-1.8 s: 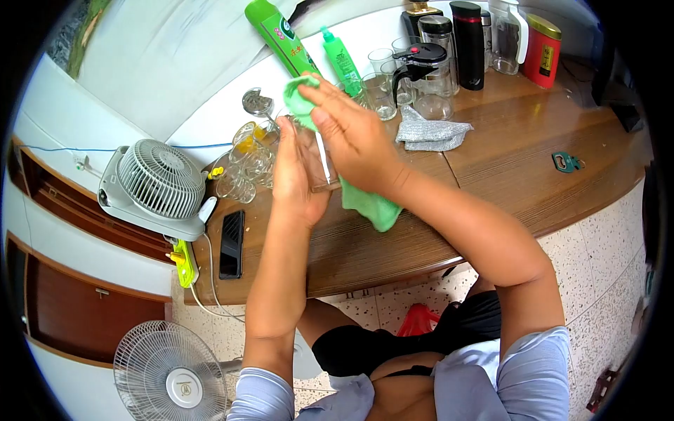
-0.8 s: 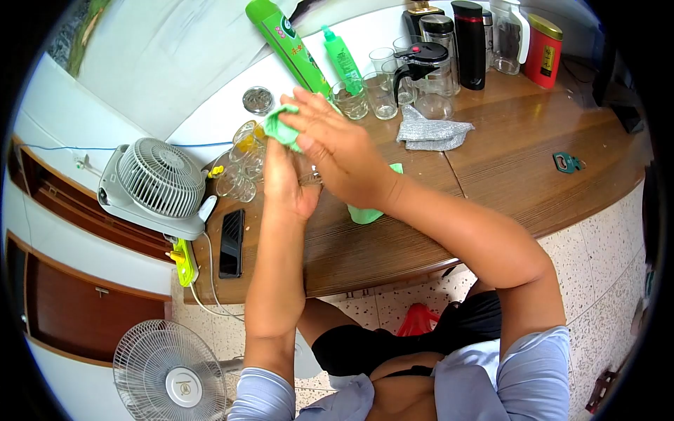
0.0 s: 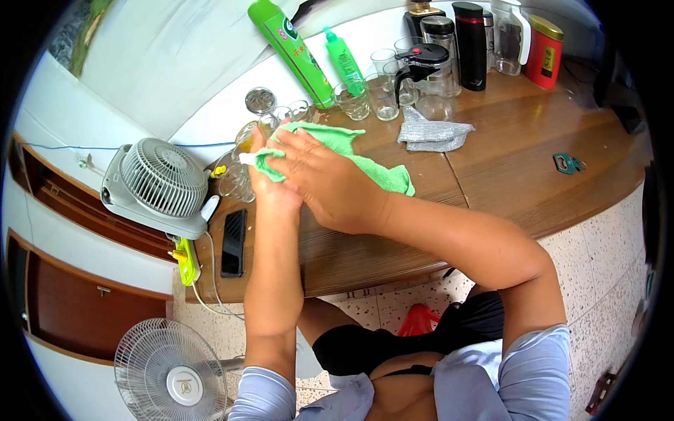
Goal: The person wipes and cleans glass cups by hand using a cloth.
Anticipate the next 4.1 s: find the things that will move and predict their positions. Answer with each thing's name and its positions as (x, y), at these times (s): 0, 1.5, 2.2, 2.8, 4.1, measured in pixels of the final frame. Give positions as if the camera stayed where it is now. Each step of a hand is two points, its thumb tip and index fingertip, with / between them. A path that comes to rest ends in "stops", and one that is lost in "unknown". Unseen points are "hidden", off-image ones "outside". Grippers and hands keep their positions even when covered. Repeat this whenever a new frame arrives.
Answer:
clear glass tumbler: hidden (316, 155) (306, 158) (297, 160) hidden
green cleaning cloth: (348, 153) (358, 187) (280, 153) (305, 133) (283, 137)
left hand: (248, 130)/(283, 117) (280, 118)/(313, 105) (264, 124)/(299, 108) (264, 123)/(293, 105) (256, 128)/(279, 119)
right hand: (294, 187)/(271, 162) (316, 113)/(300, 89) (295, 162)/(273, 139) (298, 153)/(293, 106) (298, 161)/(293, 119)

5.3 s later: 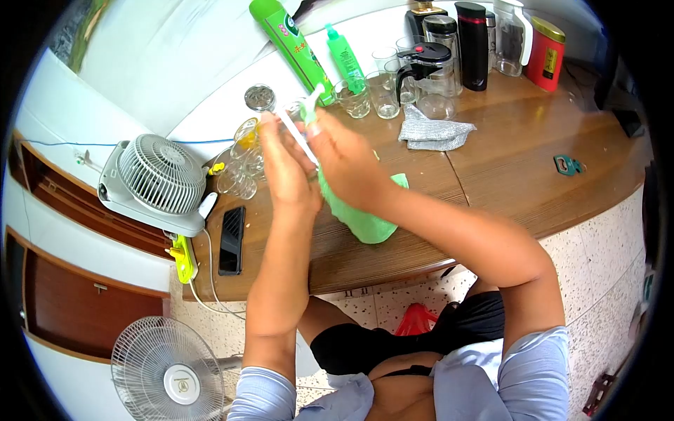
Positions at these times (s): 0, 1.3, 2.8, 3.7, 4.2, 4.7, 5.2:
clear glass tumbler: (301, 143) (346, 161) hidden hidden hidden (355, 160) (346, 156)
green cleaning cloth: (358, 216) (380, 188) (373, 165) (391, 159) (401, 160) (392, 186) (381, 221)
left hand: (262, 117)/(295, 111) (326, 115)/(355, 111) (268, 119)/(302, 107) (308, 120)/(328, 116) (306, 121)/(335, 118) (339, 126)/(359, 117) (301, 122)/(328, 108)
right hand: (312, 132)/(309, 113) (339, 86)/(339, 94) (300, 155)/(291, 118) (284, 201)/(309, 175) (282, 188)/(304, 157) (337, 63)/(347, 98) (291, 158)/(283, 140)

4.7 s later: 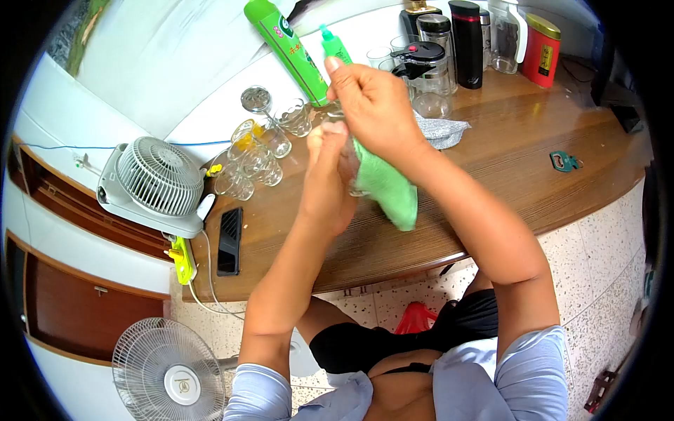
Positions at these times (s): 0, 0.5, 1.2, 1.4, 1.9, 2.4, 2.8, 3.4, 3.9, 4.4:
clear glass tumbler: (349, 160) (340, 156) (329, 151) (326, 146) (329, 145) (332, 143) (312, 167) (314, 157) (320, 160) (327, 163)
green cleaning cloth: (385, 185) (375, 220) (374, 205) (365, 212) (326, 236) (376, 197) (336, 228) (341, 218) (331, 211) (360, 197)
left hand: (332, 126)/(352, 117) (294, 124)/(322, 108) (291, 120)/(315, 110) (296, 117)/(307, 114) (267, 122)/(283, 115) (305, 126)/(327, 119) (259, 128)/(289, 114) (270, 126)/(301, 117) (270, 122)/(309, 111) (290, 124)/(322, 114)
right hand: (329, 65)/(339, 98) (285, 159)/(277, 142) (307, 104)/(308, 95) (306, 119)/(310, 97) (287, 175)/(286, 133) (324, 105)/(323, 85) (292, 160)/(285, 128) (294, 154)/(279, 128) (289, 155)/(276, 145) (305, 127)/(308, 105)

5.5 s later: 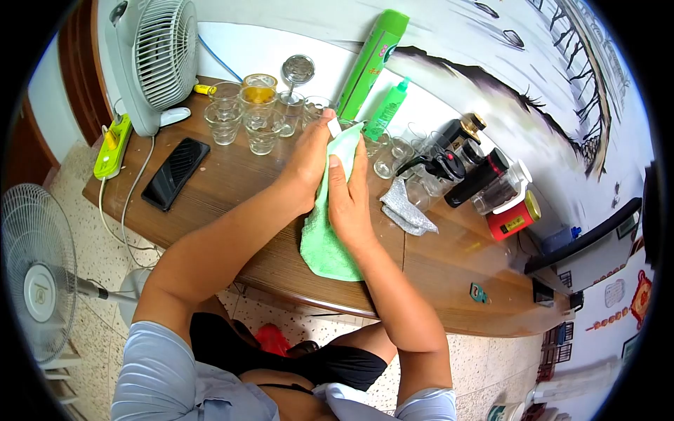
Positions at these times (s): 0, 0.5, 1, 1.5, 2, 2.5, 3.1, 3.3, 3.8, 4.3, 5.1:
clear glass tumbler: hidden hidden (357, 138) (349, 141) (357, 157) (362, 140) (359, 149) (364, 145) (369, 141) (365, 137) hidden
green cleaning cloth: (324, 226) (355, 223) (330, 231) (323, 230) (346, 223) (353, 220) (350, 218) (354, 220) (355, 219) (356, 219) (358, 214)
left hand: (328, 113)/(347, 127) (372, 147)/(374, 143) (349, 122)/(356, 129) (336, 111)/(339, 110) (342, 116)/(358, 128) (345, 115)/(358, 128) (347, 120)/(370, 143) (356, 121)/(373, 127) (363, 127)/(377, 126) (358, 119)/(381, 137) (386, 162)/(374, 170)
right hand: (335, 159)/(360, 132) (403, 145)/(369, 135) (355, 152)/(348, 138) (343, 155)/(345, 137) (397, 141)/(352, 135) (362, 145)/(362, 131) (391, 138)/(340, 139) (381, 142)/(349, 133) (399, 139)/(351, 148) (403, 141)/(384, 136) (409, 137)/(387, 152)

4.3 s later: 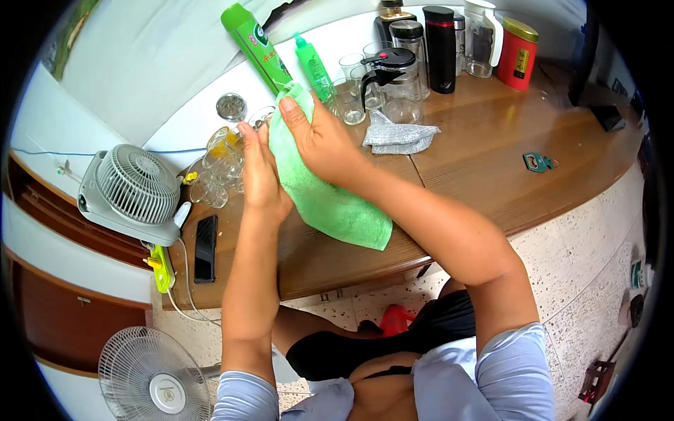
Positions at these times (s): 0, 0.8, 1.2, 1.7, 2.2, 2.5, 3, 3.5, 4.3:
green cleaning cloth: (318, 192) (324, 183) (310, 176) (315, 179) (304, 182) (292, 173) (308, 178) (319, 188) (324, 192)
left hand: (241, 123)/(289, 107) (298, 127)/(314, 135) (278, 128)/(277, 127) (288, 132)/(282, 128) (265, 120)/(295, 119) (252, 127)/(275, 113) (292, 141)/(288, 119) (306, 139)/(280, 109) (321, 145)/(285, 110)
right hand: (284, 102)/(286, 107) (293, 91)/(310, 111) (285, 103)/(293, 126) (287, 104)/(300, 117) (277, 122)/(280, 108) (267, 131)/(265, 111) (288, 122)/(299, 133) (286, 114)/(298, 127) (291, 109)/(300, 114)

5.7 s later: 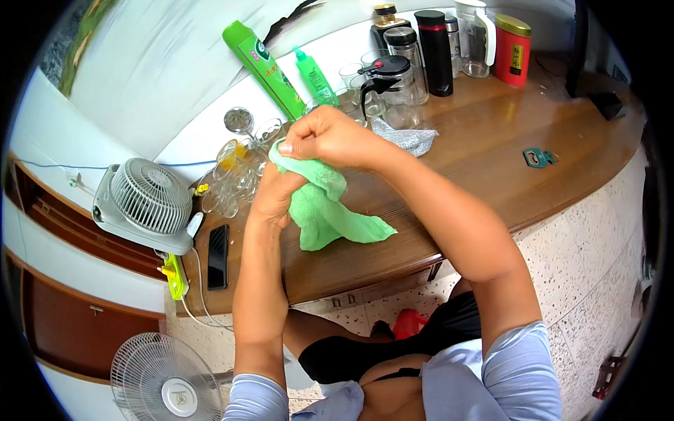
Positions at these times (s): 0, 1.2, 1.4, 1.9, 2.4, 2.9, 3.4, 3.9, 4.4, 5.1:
clear glass tumbler: hidden (301, 136) (292, 132) (294, 142) (300, 141) hidden hidden hidden (322, 144) (297, 135)
green cleaning cloth: (321, 202) (324, 203) (324, 203) (319, 199) (309, 197) (314, 204) (314, 193) (304, 182) (318, 193) (307, 201)
left hand: (315, 165)/(314, 140) (329, 159)/(315, 139) (326, 160)/(311, 134) (326, 161)/(313, 131) (310, 162)/(288, 136) (301, 160)/(279, 145) (309, 161)/(303, 139) (267, 142)/(299, 136) (314, 164)/(309, 140) (305, 178)/(313, 145)
right hand: (283, 152)/(291, 158) (281, 140)/(285, 134) (286, 137)/(283, 127) (287, 139)/(279, 131) (285, 127)/(286, 123) (280, 163)/(283, 159) (282, 147)/(297, 164) (304, 160)/(289, 166) (321, 142)/(297, 147) (298, 132)/(298, 130)

